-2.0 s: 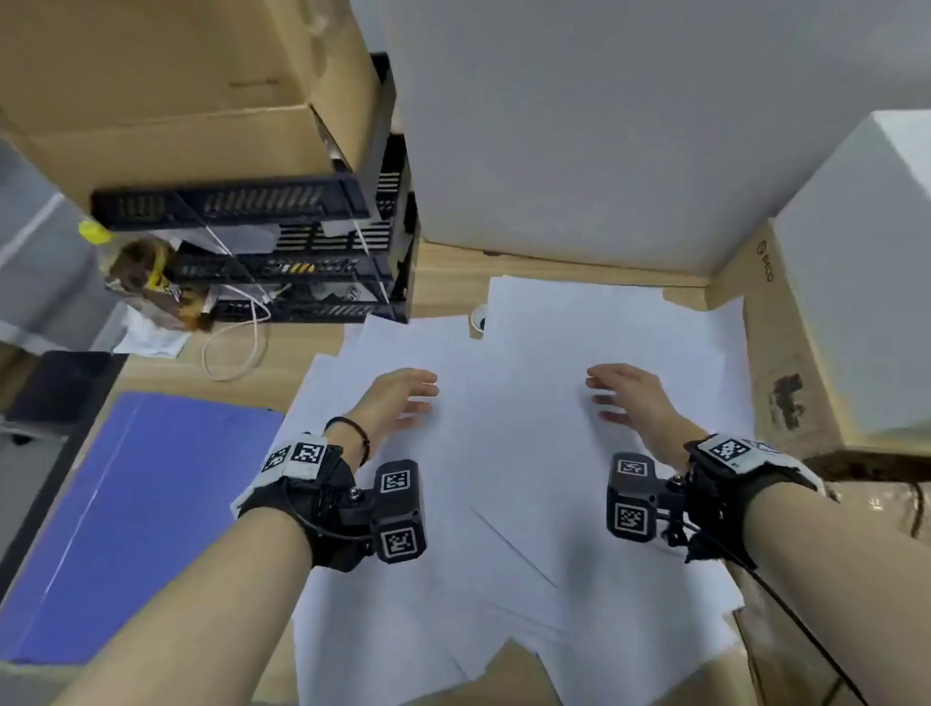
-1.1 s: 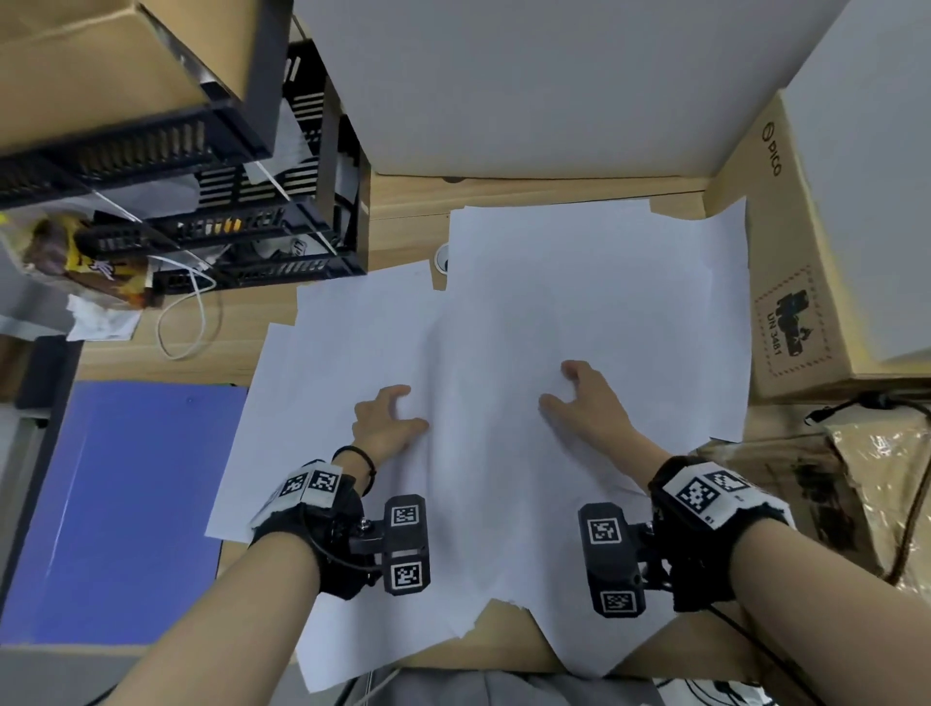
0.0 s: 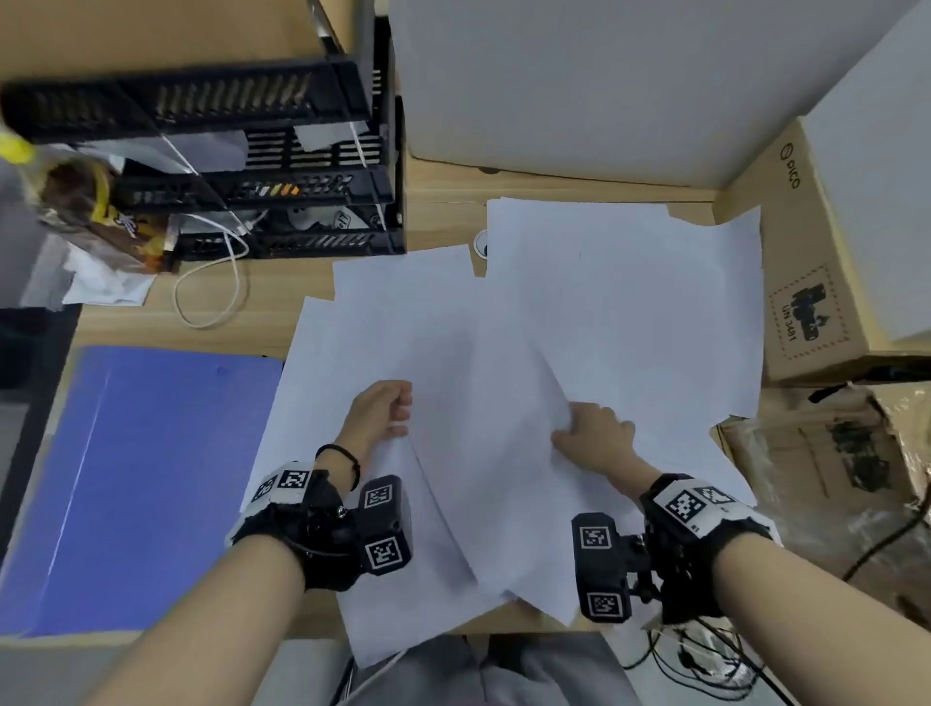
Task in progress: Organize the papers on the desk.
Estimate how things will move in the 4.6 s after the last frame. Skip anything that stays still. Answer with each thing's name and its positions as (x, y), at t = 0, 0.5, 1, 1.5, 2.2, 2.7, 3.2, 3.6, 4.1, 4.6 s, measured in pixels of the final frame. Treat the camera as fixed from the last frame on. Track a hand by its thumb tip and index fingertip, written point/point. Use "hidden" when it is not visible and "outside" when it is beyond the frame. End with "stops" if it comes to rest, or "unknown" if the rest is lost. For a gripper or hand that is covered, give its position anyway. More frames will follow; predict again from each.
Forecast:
stack of white paper sheets: (487, 444) (502, 409) (450, 383) (443, 440) (476, 461) (464, 465) (480, 444) (450, 308) (398, 235) (421, 335)
left hand: (395, 393)/(413, 389) (399, 402)/(397, 396) (327, 404)/(308, 385) (360, 420)/(358, 401) (351, 407)/(351, 403) (396, 420)/(383, 401) (428, 426)/(437, 420) (348, 361)/(349, 354) (302, 299)/(298, 285) (352, 380)/(344, 357)
right hand: (563, 436)/(562, 428) (548, 418)/(539, 403) (496, 410)/(487, 388) (495, 458)/(491, 463) (552, 487)/(551, 485) (511, 493)/(505, 483) (519, 496)/(532, 488) (495, 372)/(506, 346) (453, 308)/(449, 281) (441, 400)/(444, 368)

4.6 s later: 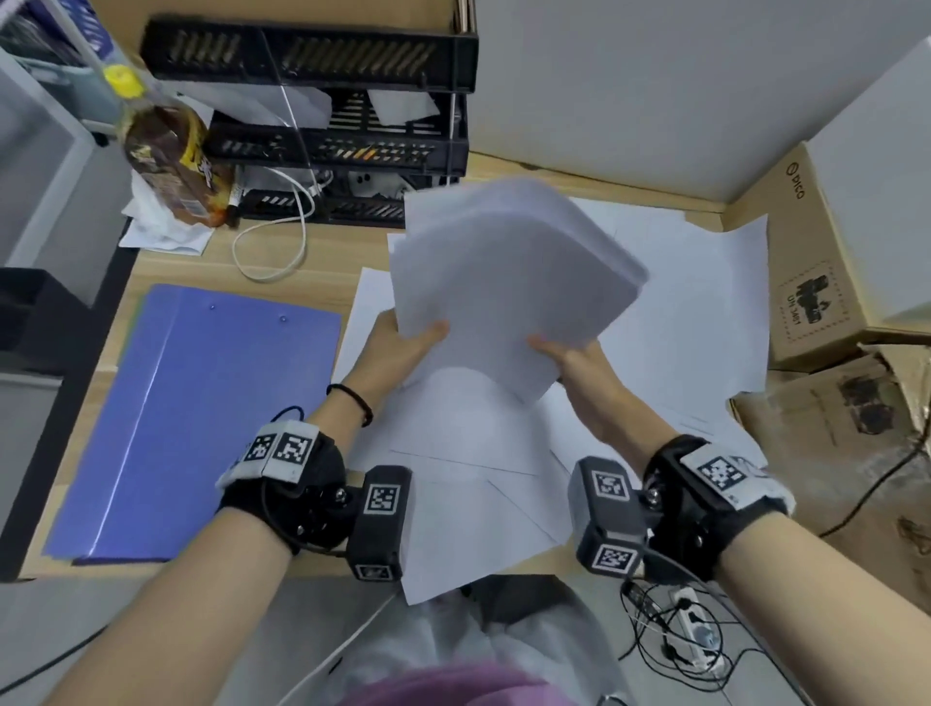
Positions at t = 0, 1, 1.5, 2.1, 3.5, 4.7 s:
stack of white paper sheets: (502, 284) (495, 303) (487, 306) (473, 371) (525, 364) (528, 367)
left hand: (448, 314)/(441, 293) (444, 302)/(443, 281) (440, 322)/(444, 311) (416, 379)/(417, 387) (475, 353)/(470, 347) (468, 373)/(462, 367)
right hand: (525, 337)/(527, 311) (559, 318)/(550, 302) (571, 326)/(558, 325) (637, 366)/(638, 354) (606, 356)/(649, 339) (598, 343)/(600, 338)

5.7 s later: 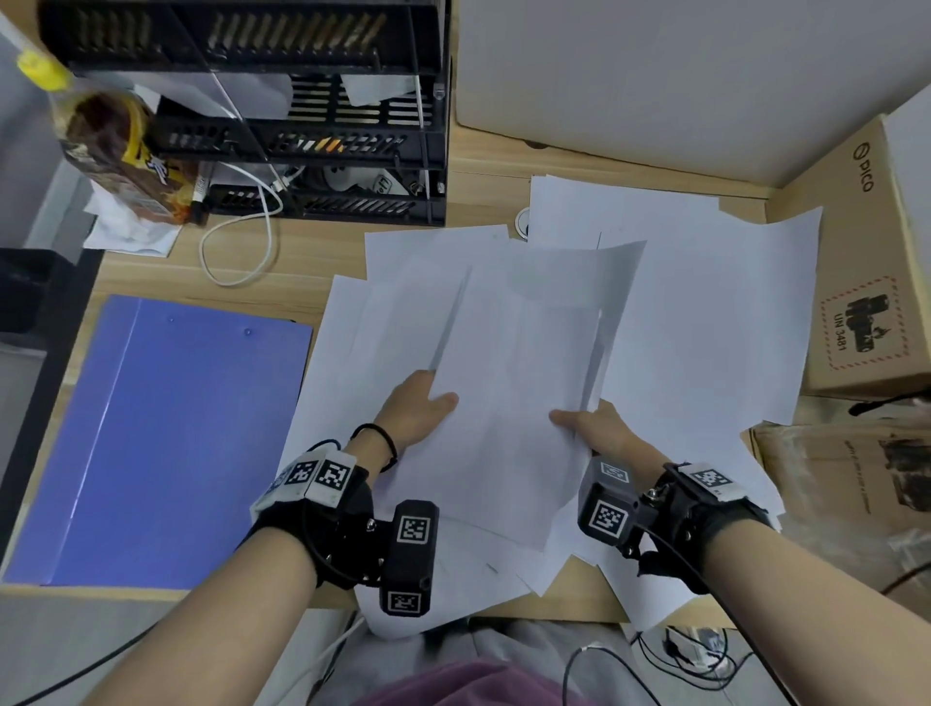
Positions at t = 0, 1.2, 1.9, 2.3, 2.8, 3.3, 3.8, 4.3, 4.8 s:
stack of white paper sheets: (516, 393) (467, 258) (457, 286) (487, 268) (479, 327) (481, 314) (484, 329) (485, 422) (460, 370)
left hand: (456, 389)/(457, 380) (401, 312)/(388, 298) (401, 311)/(392, 289) (425, 311)/(420, 282) (429, 326)/(417, 284) (424, 318)/(420, 284) (418, 336)/(419, 315) (434, 331)/(425, 253) (384, 274)/(385, 271)
right hand: (552, 413)/(558, 412) (575, 315)/(570, 303) (616, 296)/(593, 224) (565, 333)/(557, 295) (553, 341)/(552, 307) (561, 325)/(555, 291) (548, 369)/(535, 342) (552, 407)/(559, 424) (578, 450)/(579, 453)

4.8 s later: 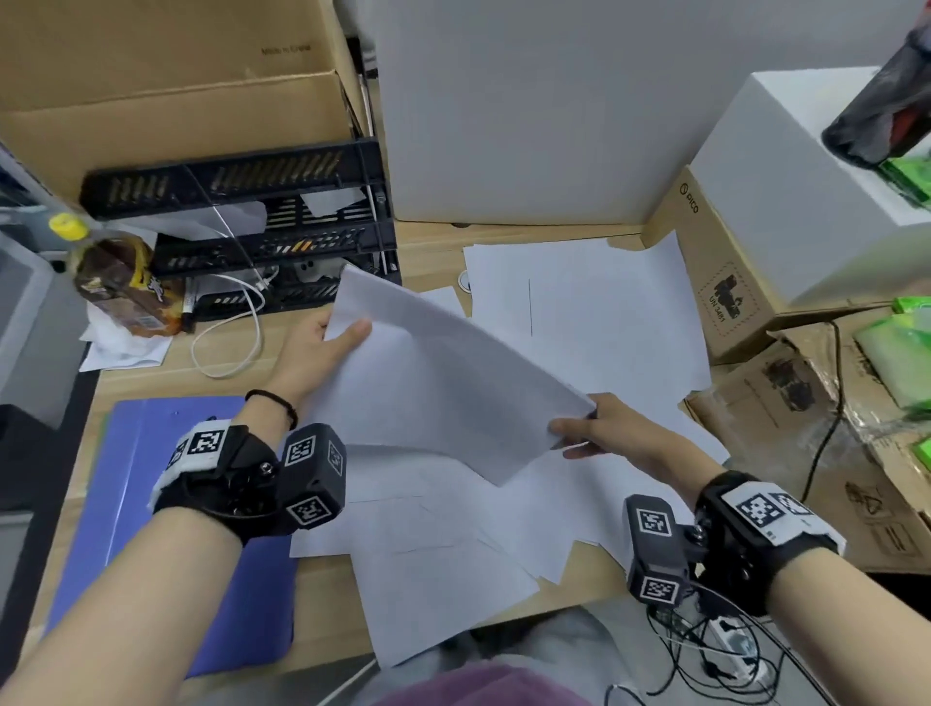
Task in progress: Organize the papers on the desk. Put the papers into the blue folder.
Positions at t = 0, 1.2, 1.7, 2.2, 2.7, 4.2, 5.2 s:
stack of white paper sheets: (444, 381) (492, 333) (492, 446) (454, 498) (331, 515) (266, 460) (543, 403)
blue folder: (160, 524) (160, 524) (160, 524) (160, 524) (160, 524) (91, 466) (444, 412)
left hand: (371, 319)/(371, 317) (415, 361)/(416, 361) (445, 443)/(438, 436) (397, 498)/(394, 488) (171, 570)/(168, 550) (28, 534)/(2, 530) (445, 442)/(400, 421)
right hand: (550, 425)/(552, 430) (567, 373)/(552, 366) (566, 425)/(554, 438) (483, 473)/(479, 481) (359, 492)/(372, 494) (306, 462)/(318, 471) (589, 383)/(574, 385)

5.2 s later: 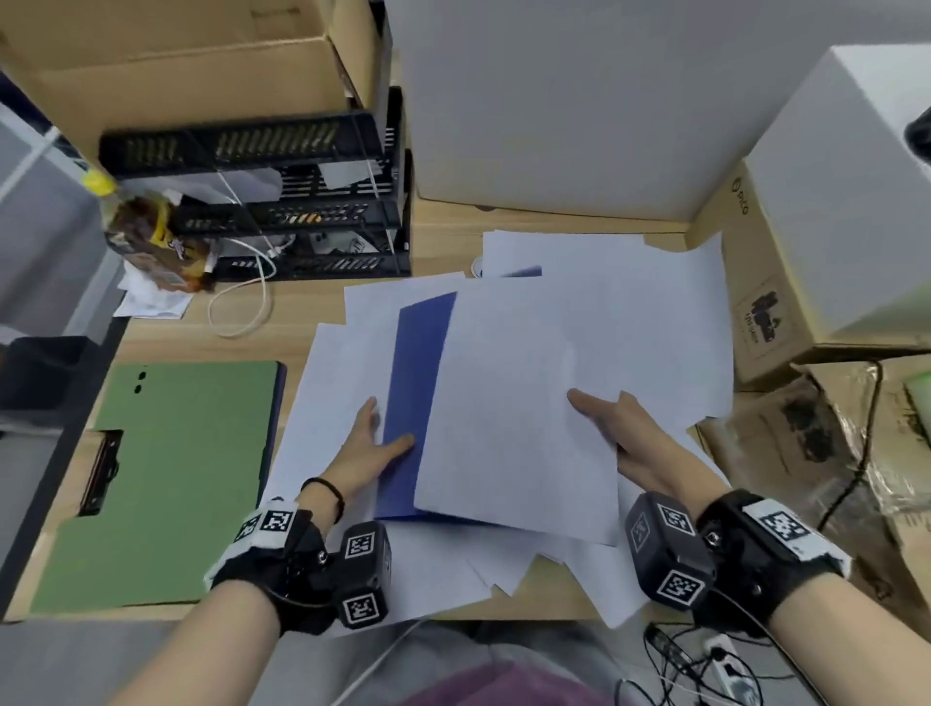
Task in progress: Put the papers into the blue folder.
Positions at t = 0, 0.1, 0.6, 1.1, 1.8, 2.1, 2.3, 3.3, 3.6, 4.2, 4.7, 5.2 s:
stack of white paper sheets: (516, 408) (501, 394) (333, 383) (336, 439) (328, 450) (386, 446) (442, 437) (435, 432) (433, 435) (434, 433) (431, 433) (420, 442)
blue folder: (429, 400) (403, 405) (478, 395) (359, 383) (333, 431) (341, 440) (341, 440) (341, 440) (341, 440) (341, 440) (339, 442) (333, 456)
left hand: (415, 431)/(381, 403) (415, 430)/(379, 397) (248, 408)/(300, 414) (171, 420)/(209, 417) (129, 516)/(123, 483) (221, 463)/(230, 439) (301, 438)/(302, 420) (343, 381)/(353, 377) (337, 385)/(350, 397) (345, 446)/(335, 445) (354, 450)/(338, 450) (339, 485)/(332, 468)
right hand: (567, 394)/(555, 393) (539, 386)/(527, 386) (365, 361)/(353, 350) (366, 440)/(374, 441) (366, 445)/(363, 458) (421, 439)/(416, 439) (479, 433)/(479, 443) (466, 424)/(467, 438) (466, 425)/(464, 435) (464, 425)/(464, 436) (495, 422)/(493, 419) (463, 447)/(487, 416)

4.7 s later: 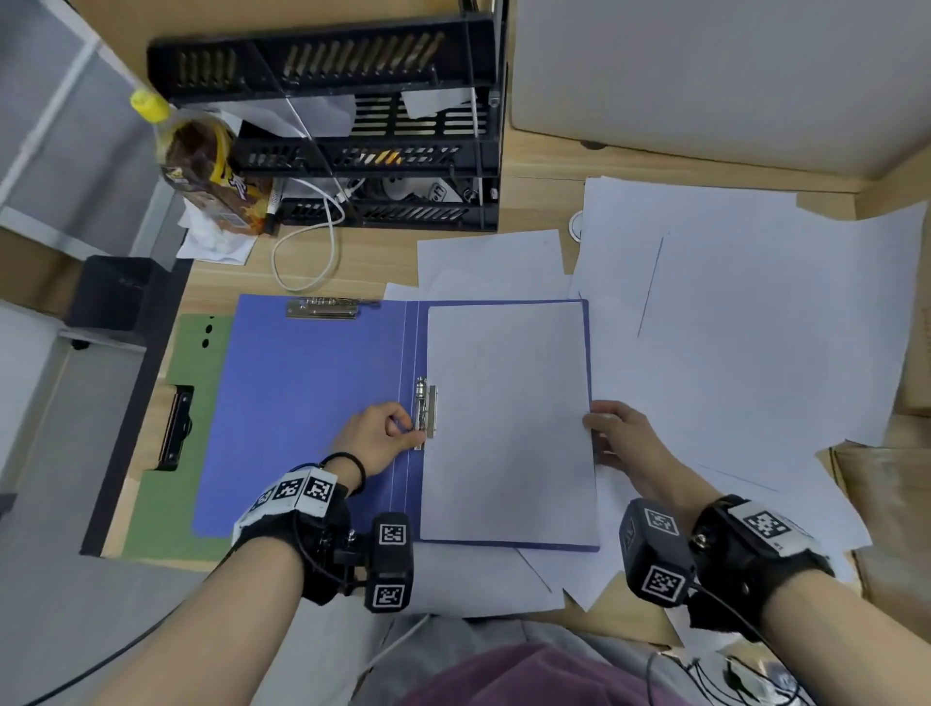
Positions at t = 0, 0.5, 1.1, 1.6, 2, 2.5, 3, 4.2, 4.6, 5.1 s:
stack of white paper sheets: (509, 422) (497, 434) (450, 454) stops
stack of white paper sheets: (756, 306) (756, 306) (756, 306) (756, 306) (723, 305) (677, 308) (683, 262) (515, 182) (313, 118) (464, 404)
blue folder: (407, 419) (401, 432) (341, 435) stops
left hand: (424, 433)/(409, 432) (408, 469)/(402, 452) (459, 401)/(466, 413) (577, 357)/(569, 346) (595, 331)/(573, 338) (560, 326)/(556, 348) (542, 322)/(555, 356) (475, 340)/(461, 294) (358, 335)/(365, 302) (377, 402)/(388, 393)
right hand: (584, 420)/(581, 414) (549, 449)/(575, 411) (545, 468)/(540, 439) (746, 434)/(747, 419) (799, 354)/(899, 375) (747, 331)/(761, 330) (773, 280)/(767, 272) (634, 252)/(661, 330) (438, 205)/(428, 236) (538, 438)/(530, 425)

